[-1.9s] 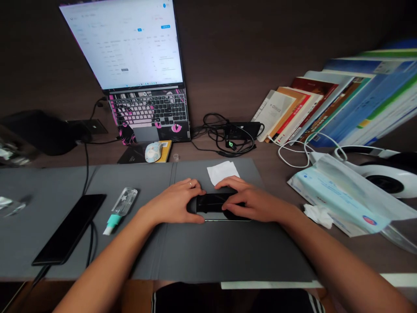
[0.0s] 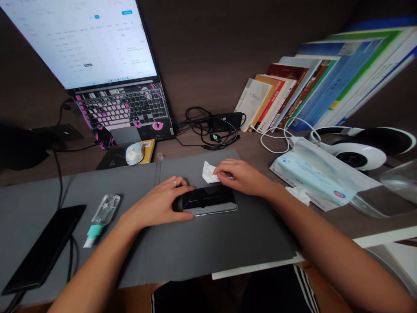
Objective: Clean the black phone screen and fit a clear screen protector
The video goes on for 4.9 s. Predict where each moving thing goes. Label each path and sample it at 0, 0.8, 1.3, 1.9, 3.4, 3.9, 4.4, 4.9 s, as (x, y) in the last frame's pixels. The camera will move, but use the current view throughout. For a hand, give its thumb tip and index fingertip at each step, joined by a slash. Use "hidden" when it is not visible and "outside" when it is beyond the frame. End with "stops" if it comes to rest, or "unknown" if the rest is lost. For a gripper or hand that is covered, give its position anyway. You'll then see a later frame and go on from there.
white folded tissue: (210, 172) (197, 202) (195, 196) (189, 198) (199, 203) (213, 192) (217, 206) (219, 203)
left hand: (192, 215)/(197, 191) (194, 215)/(197, 192) (193, 217)/(197, 193) (194, 220)/(195, 195) (195, 223)/(197, 182) (195, 222)/(198, 187) (194, 223)/(198, 189) (193, 222)/(197, 190)
right hand: (219, 174)/(216, 177) (207, 206)/(209, 208) (204, 203)/(197, 199) (199, 230)/(186, 208) (202, 212)/(206, 210) (214, 195)/(215, 196) (220, 201)/(220, 204) (219, 203)/(224, 205)

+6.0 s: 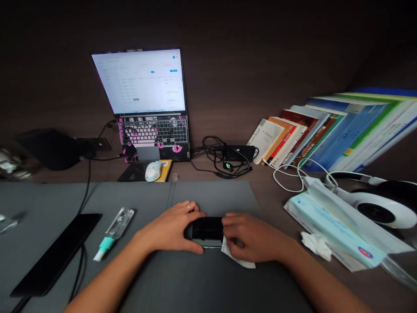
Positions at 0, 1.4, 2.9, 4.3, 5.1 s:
white folded tissue: (233, 251) (201, 225) (202, 231) (215, 233) (220, 229)
left hand: (201, 257)/(206, 219) (201, 253)/(204, 204) (206, 250)/(210, 211) (197, 227)/(206, 219) (200, 228)/(207, 218)
right hand: (232, 239)/(236, 246) (213, 275)/(196, 237) (211, 270)/(198, 238) (218, 235)/(218, 238) (221, 234)/(223, 238)

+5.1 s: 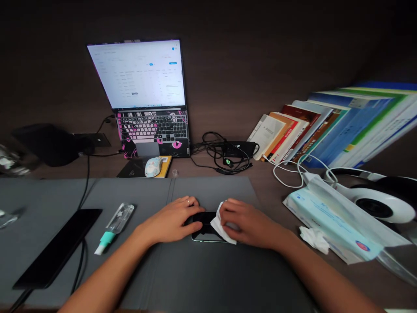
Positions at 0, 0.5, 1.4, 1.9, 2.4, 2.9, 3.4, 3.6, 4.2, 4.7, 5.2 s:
white folded tissue: (221, 224) (221, 229) (233, 238) (229, 230) (239, 230) (234, 232) (224, 223) (220, 229) (210, 231) (204, 231) (201, 230)
left hand: (201, 223)/(208, 214) (201, 223)/(207, 216) (201, 224)/(207, 216) (202, 224)/(207, 215) (202, 227)/(207, 215) (201, 245)/(207, 215) (201, 247)/(207, 214) (201, 247)/(208, 215) (203, 247)/(208, 216) (205, 252)/(208, 216) (204, 253)/(210, 203)
right hand: (222, 229)/(224, 233) (223, 233)/(228, 238) (227, 228)/(235, 238) (229, 226)/(241, 237) (234, 221)/(245, 232) (232, 221)/(241, 232) (223, 222)/(229, 231) (221, 229)/(220, 236) (216, 257)/(207, 241) (214, 264)/(200, 242) (215, 274)/(197, 237)

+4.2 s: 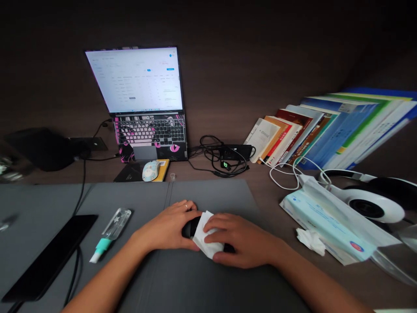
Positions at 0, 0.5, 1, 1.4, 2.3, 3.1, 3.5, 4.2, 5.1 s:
white folded tissue: (207, 235) (202, 235) (199, 234) (198, 232) (199, 232) (199, 234) (202, 228) (215, 239) (226, 234)
left hand: (201, 251)/(206, 220) (202, 256)/(206, 219) (202, 257)/(207, 206) (203, 253)/(210, 215) (204, 254)/(210, 214) (203, 253)/(209, 212) (202, 255)/(208, 209) (201, 254)/(208, 214) (201, 252)/(206, 214)
right hand: (214, 261)/(205, 245) (212, 268)/(198, 247) (213, 279)/(195, 241) (212, 275)/(194, 242) (211, 268)/(196, 238) (212, 273)/(196, 235) (212, 266)/(197, 233) (212, 246)/(221, 244) (234, 243)/(229, 245)

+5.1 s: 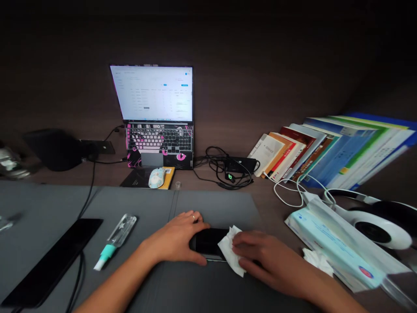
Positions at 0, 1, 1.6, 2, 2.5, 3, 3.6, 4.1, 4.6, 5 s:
white folded tissue: (231, 250) (218, 255) (239, 244) (226, 202) (223, 210) stops
clear black-rimmed screen protector: (212, 244) (212, 244) (212, 244) (212, 244) (221, 240) (222, 240) (221, 241) (221, 242) (220, 242) (206, 211)
left hand: (206, 267)/(211, 226) (205, 271)/(210, 229) (203, 266)/(210, 229) (203, 267)/(210, 229) (202, 265)/(210, 231) (202, 265)/(210, 232) (201, 266)/(210, 228) (201, 266)/(210, 228) (202, 259)/(211, 227) (198, 230)/(201, 208)
right hand: (240, 260)/(235, 262) (227, 284)/(215, 264) (245, 254)/(238, 256) (231, 212)/(225, 212) (233, 264)/(230, 235) (237, 266)/(233, 239) (238, 267)/(236, 237) (238, 267)/(235, 238) (236, 261)/(233, 234) (239, 204)/(234, 200)

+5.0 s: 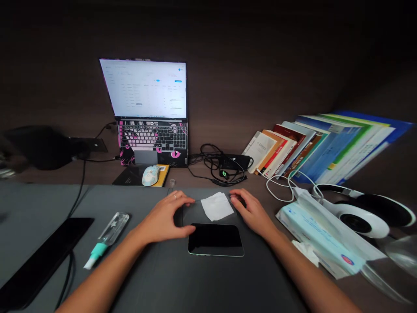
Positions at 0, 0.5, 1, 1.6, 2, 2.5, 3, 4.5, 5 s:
white folded tissue: (216, 206) (213, 206) (215, 221) (201, 231) (210, 236) (204, 251) (207, 243) (246, 242) (227, 250)
clear black-rimmed screen protector: (199, 206) (189, 193) (189, 198) stops
left hand: (191, 226)/(195, 204) (186, 204)/(178, 193) (185, 211)/(176, 199) (196, 216)/(200, 205) (211, 246)/(218, 218) (208, 263)/(206, 228) (224, 257)/(206, 221) (280, 265)/(238, 214) (249, 274)/(225, 226)
right hand: (232, 199)/(228, 195) (219, 211)/(214, 211) (223, 223)/(222, 228) (206, 261)/(199, 246) (220, 214)/(220, 221) (217, 213)/(214, 209) (222, 214)/(214, 205) (226, 207)/(215, 200) (227, 208)/(216, 201)

